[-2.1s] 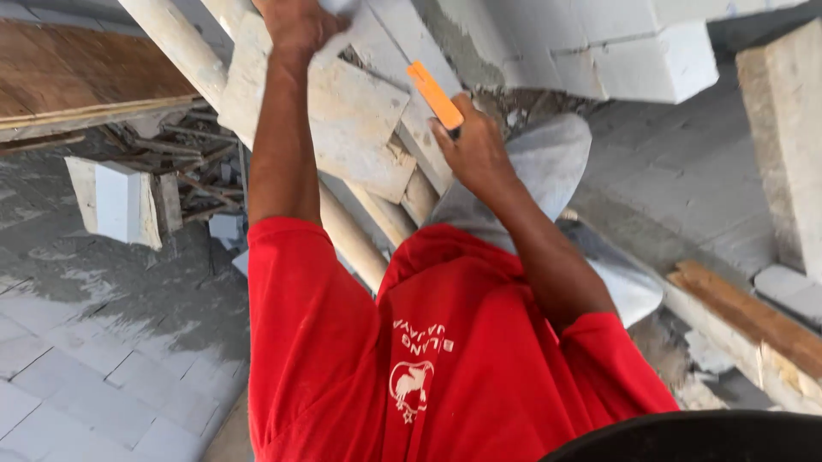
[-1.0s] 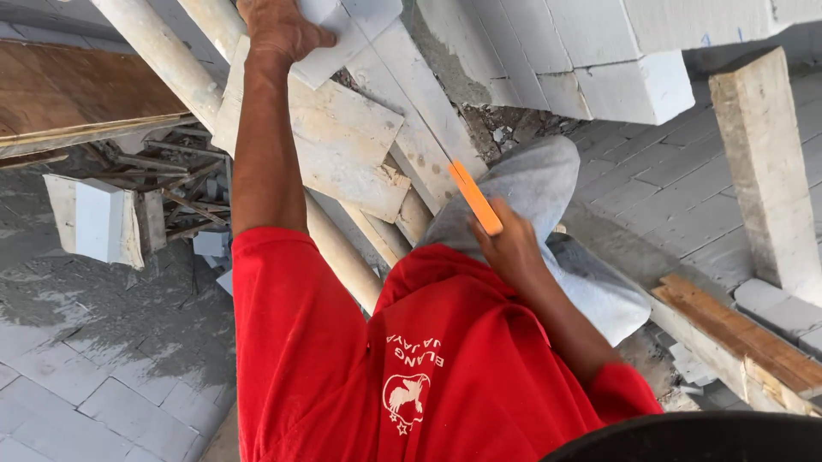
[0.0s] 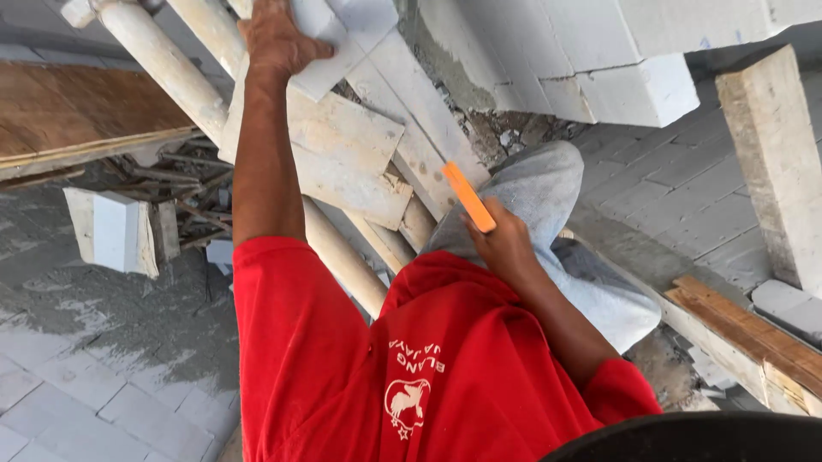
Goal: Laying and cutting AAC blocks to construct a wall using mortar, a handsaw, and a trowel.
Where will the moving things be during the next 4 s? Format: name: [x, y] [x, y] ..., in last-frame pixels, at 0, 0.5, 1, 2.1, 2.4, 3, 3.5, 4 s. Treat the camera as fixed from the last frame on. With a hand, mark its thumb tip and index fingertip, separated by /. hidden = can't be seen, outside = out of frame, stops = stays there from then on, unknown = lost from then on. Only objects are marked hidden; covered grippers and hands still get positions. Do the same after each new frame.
handsaw with orange handle: [421, 128] [421, 130] [413, 126] [402, 100] [385, 93] [413, 124] [398, 98] [507, 139]
small white AAC block: [342, 35] [345, 40] [342, 30] [329, 33] [338, 30] [341, 31] [335, 8] [352, 38]
left hand: [333, 54]/outside [339, 58]/outside [342, 64]/outside [329, 53]/[298, 12] [337, 63]/[292, 1] [334, 57]/outside [338, 48]/outside [369, 89]/[337, 35]
right hand: [464, 218]/[478, 213] [464, 216]/[475, 204] [462, 217]/[475, 206] [450, 186]/[467, 177] [430, 173]/[444, 157] [453, 210]/[467, 204] [444, 191]/[459, 181] [538, 278]/[549, 282]

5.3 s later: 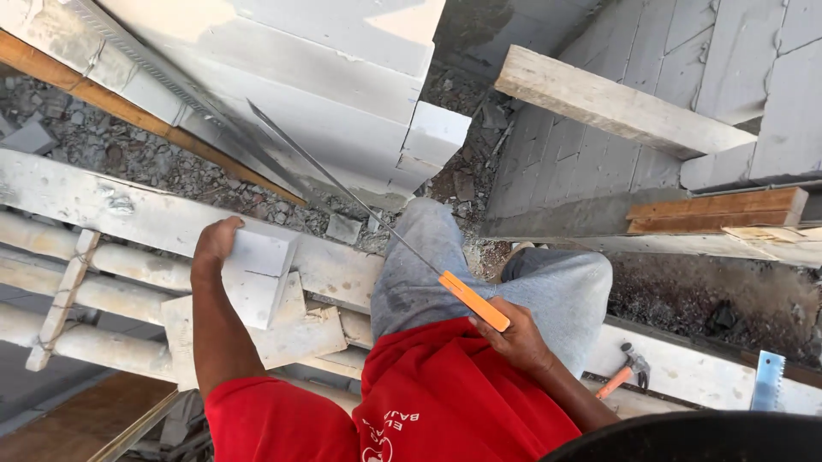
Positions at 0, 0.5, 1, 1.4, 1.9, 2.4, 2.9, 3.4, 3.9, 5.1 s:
handsaw with orange handle: [392, 231] [356, 234] [278, 277] [254, 298] [265, 309] [253, 294] [261, 297] [262, 296] [277, 296] [222, 284]
small white AAC block: [257, 272] [190, 265] [175, 260] [184, 260] [179, 254] [178, 252] [194, 249] [189, 245] [194, 244] [200, 252]
left hand: [239, 218]/[239, 226] [132, 271]/[123, 266] [152, 278]/[108, 283] [162, 270]/[136, 273] [146, 263]/[131, 275] [152, 256]/[136, 268] [169, 251]/[152, 261] [164, 248]/[155, 250] [162, 248]/[153, 245] [162, 257]/[155, 252]
right hand: [475, 319]/[482, 317] [454, 318]/[463, 317] [377, 332]/[384, 321] [345, 338]/[351, 327] [354, 350]/[363, 340] [331, 332]/[340, 319] [346, 337]/[358, 330] [343, 339]/[355, 333] [357, 338]/[367, 329] [295, 314]/[308, 302]

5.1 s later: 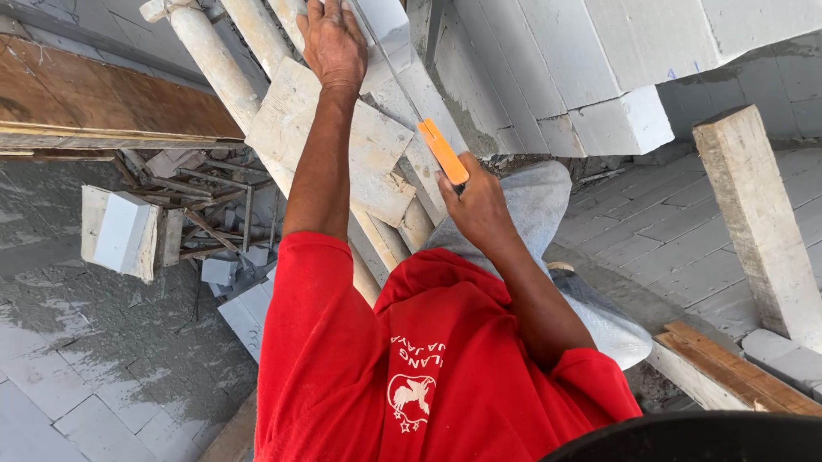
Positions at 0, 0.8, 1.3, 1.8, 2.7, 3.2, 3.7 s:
handsaw with orange handle: [403, 91] [419, 119] [415, 113] [405, 87] [434, 134] [433, 136] [443, 148]
left hand: [342, 8]/outside [344, 9]/outside [346, 6]/outside [356, 5]/[347, 2] outside outside [342, 12]/[337, 14]
right hand: [439, 177]/[457, 177] [455, 210]/[470, 206] [445, 201]/[461, 198] [443, 185]/[457, 167] [473, 232]/[490, 223] [468, 236]/[487, 222] [480, 252]/[497, 241]

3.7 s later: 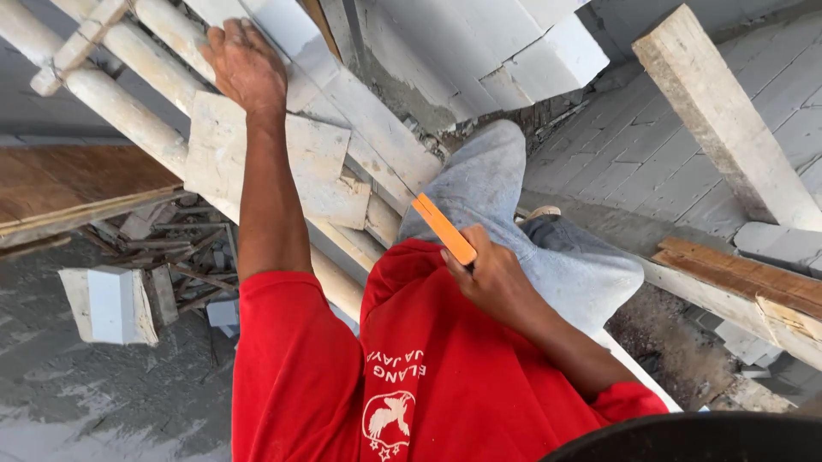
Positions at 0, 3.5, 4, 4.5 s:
handsaw with orange handle: [380, 157] [349, 127] [340, 115] [329, 100]
small white AAC block: [290, 54] [303, 79] [309, 58] [316, 36]
left hand: [246, 32]/[242, 35] [261, 53]/[262, 70] unknown
right hand: [444, 253]/[458, 237] [408, 207]/[422, 194] [400, 196]/[414, 180] [399, 184]/[414, 174]

